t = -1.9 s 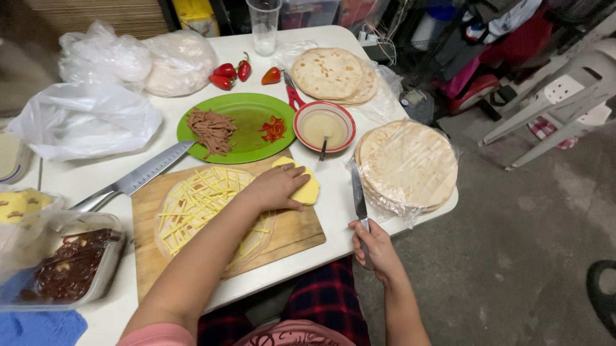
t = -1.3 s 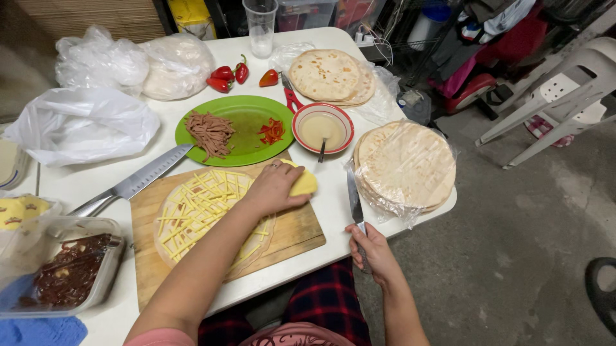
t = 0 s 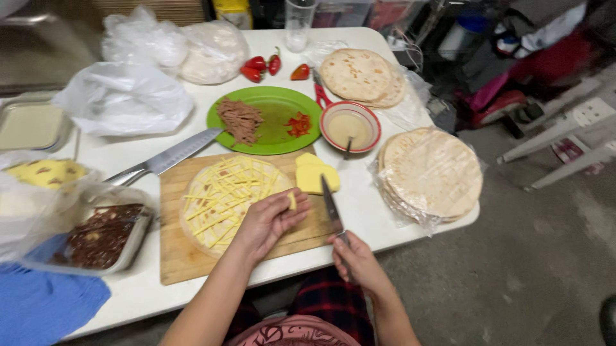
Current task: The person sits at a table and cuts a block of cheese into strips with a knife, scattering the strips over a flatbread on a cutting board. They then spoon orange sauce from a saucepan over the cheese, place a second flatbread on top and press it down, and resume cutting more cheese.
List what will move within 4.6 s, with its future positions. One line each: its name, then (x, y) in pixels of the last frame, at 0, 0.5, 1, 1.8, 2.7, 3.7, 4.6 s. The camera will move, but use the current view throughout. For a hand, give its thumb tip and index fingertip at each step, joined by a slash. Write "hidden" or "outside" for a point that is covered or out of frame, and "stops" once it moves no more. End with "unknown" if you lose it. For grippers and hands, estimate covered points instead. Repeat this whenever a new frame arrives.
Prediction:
small steel knife: (335, 223) (263, 240) (260, 243) (254, 273) (250, 262) (308, 226) (264, 243)
thin cheese slice: (292, 200) (236, 210) (231, 213) (216, 232) (217, 235) hidden (227, 208)
left hand: (285, 199)/(297, 192) (236, 216)/(239, 203) (231, 221)/(235, 206) (212, 244)/(219, 233) (213, 241)/(217, 232) (245, 208)/(246, 201) (225, 209)/(234, 203)
right hand: (338, 240)/(331, 242) (271, 258)/(277, 254) (269, 262)/(279, 262) (263, 279)/(255, 295) (258, 277)/(267, 271) (313, 244)/(315, 239) (275, 249)/(261, 265)

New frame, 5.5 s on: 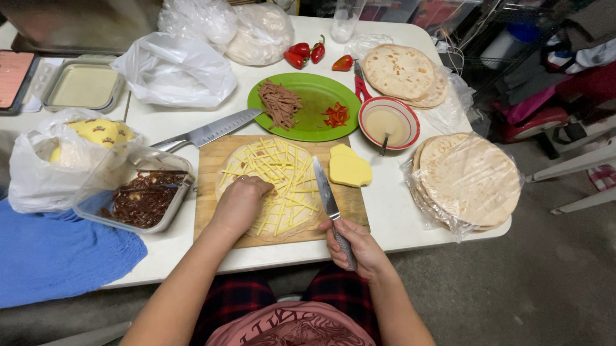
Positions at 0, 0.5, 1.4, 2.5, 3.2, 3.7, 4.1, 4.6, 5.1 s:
small steel knife: (333, 211) (333, 211) (283, 224) (327, 192) (352, 188) (351, 188) (351, 189) (338, 195) (319, 204)
thin cheese slice: hidden hidden (253, 199) (252, 186) hidden hidden hidden hidden hidden
left hand: (261, 193)/(270, 189) (266, 189)/(270, 182) (253, 200)/(258, 178) (257, 187)/(257, 172) (294, 150)/(292, 144) (300, 153)/(299, 147) (302, 152)/(303, 152) (301, 153)/(306, 143) (284, 165)/(291, 161)
right hand: (339, 221)/(323, 228) (339, 220)/(324, 228) (293, 245)/(294, 243) (329, 211)/(325, 209) (351, 199)/(339, 201) (350, 199)/(339, 201) (348, 200)/(338, 202) (341, 207)/(328, 211) (329, 215)/(313, 226)

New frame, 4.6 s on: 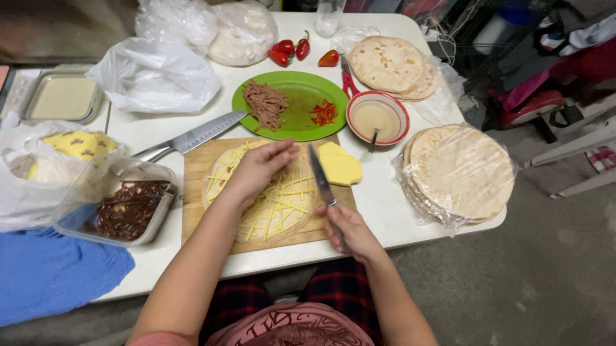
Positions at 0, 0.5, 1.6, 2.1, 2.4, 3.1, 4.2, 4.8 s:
small steel knife: (327, 195) (306, 206) (377, 181) (349, 188) (364, 183) (390, 199) (397, 221) (371, 238)
yellow cheese slab: (340, 166) (340, 166) (340, 166) (340, 166) (340, 166) (340, 166) (347, 159) (333, 226)
left hand: (286, 155)/(292, 144) (268, 169)/(276, 163) (174, 251)/(171, 232) (86, 300)/(82, 277) (194, 258)/(189, 252) (293, 223)/(300, 211) (346, 152)/(345, 147) (332, 224)/(326, 202)
right hand: (330, 207)/(318, 212) (317, 217)/(301, 229) (380, 195)/(376, 192) (351, 206)/(357, 192) (367, 203)/(370, 191) (392, 217)/(394, 205) (400, 239)/(400, 225) (382, 260)/(381, 240)

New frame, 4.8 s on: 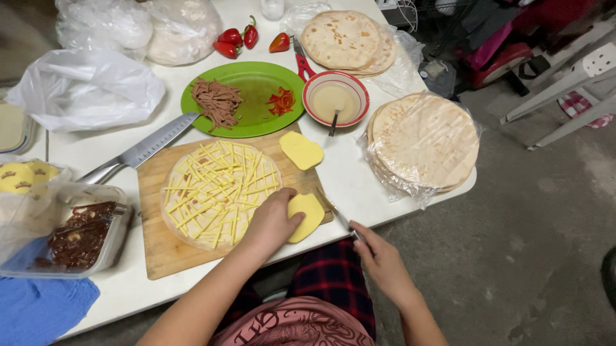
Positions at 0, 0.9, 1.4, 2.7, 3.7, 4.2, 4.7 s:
small steel knife: (344, 222) (331, 222) (357, 216) (303, 214) (326, 207) (286, 222) (269, 219)
yellow cheese slab: (305, 215) (305, 216) (302, 204) (299, 149) stops
thin cheese slice: hidden hidden hidden (261, 181) (261, 188) (244, 190) (242, 193)
left hand: (301, 215)/(293, 193) (300, 219)/(290, 198) (302, 201)/(297, 180) (257, 185)/(264, 179) (258, 187)/(267, 185) (241, 194)/(248, 184) (241, 199)/(249, 188)
right hand: (357, 242)/(354, 222) (347, 249)/(340, 223) (366, 236)/(363, 212) (317, 227)/(306, 209) (334, 222)/(328, 202) (298, 243)/(293, 220) (286, 245)/(279, 222)

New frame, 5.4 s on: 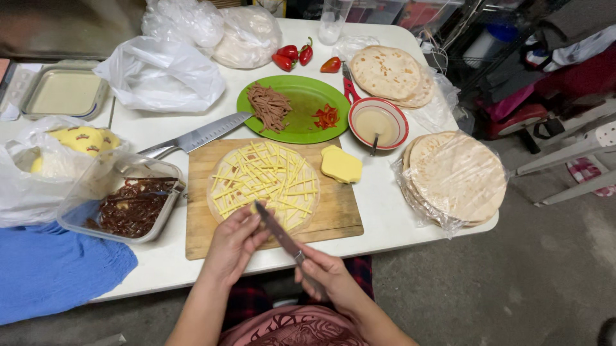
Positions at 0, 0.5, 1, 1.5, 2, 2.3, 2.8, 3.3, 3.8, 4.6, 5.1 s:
small steel knife: (291, 247) (306, 248) (359, 232) (324, 232) (302, 225) (298, 223) (296, 243) (336, 229) (338, 231) (279, 227) (270, 232)
thin cheese slice: (256, 209) (259, 219) (269, 208) (280, 196) (277, 196) (274, 196) (260, 202) (269, 215) (262, 208) (252, 197) (241, 205)
left hand: (255, 216)/(262, 208) (258, 219)/(262, 216) (298, 203)/(303, 203) (277, 195)/(285, 188) (279, 201)/(285, 189) (275, 200)/(283, 190) (263, 207)/(269, 200) (276, 214)/(271, 210) (273, 208)/(272, 208) (253, 204)/(259, 191) (237, 215)/(242, 203)
right hand: (304, 262)/(294, 241) (321, 263)/(308, 244) (369, 246)/(361, 225) (335, 253)/(333, 228) (312, 253)/(309, 227) (310, 250)/(304, 225) (311, 259)/(298, 238) (346, 243)/(336, 223) (348, 246)/(338, 225) (294, 254)/(288, 228) (283, 258)/(276, 233)

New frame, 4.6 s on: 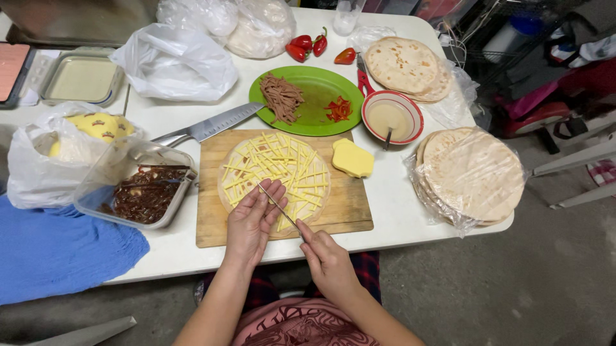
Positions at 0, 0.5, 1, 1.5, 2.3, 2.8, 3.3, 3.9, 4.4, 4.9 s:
small steel knife: (289, 219) (279, 224) (283, 252) (326, 227) (351, 214) (313, 219) (314, 216) (362, 207) (357, 211) (340, 211)
thin cheese slice: (262, 188) (251, 196) (248, 229) (249, 199) (273, 190) (288, 184) (293, 190) hidden hidden hidden
left hand: (263, 195)/(269, 182) (247, 205)/(252, 194) (239, 224)/(246, 218) (246, 206)/(248, 200) (269, 182)/(274, 173) (288, 190)/(293, 179) (287, 193)/(293, 185) (294, 165)/(294, 159) (287, 197)/(287, 192) (240, 160)/(241, 154)
right hand: (303, 246)/(297, 221) (292, 250)/(285, 225) (298, 265)/(282, 249) (338, 241)/(328, 221) (358, 235)/(356, 215) (322, 247)/(322, 220) (324, 242)/(321, 219) (366, 235)/(371, 212) (360, 236)/(364, 211) (345, 236)/(348, 212)

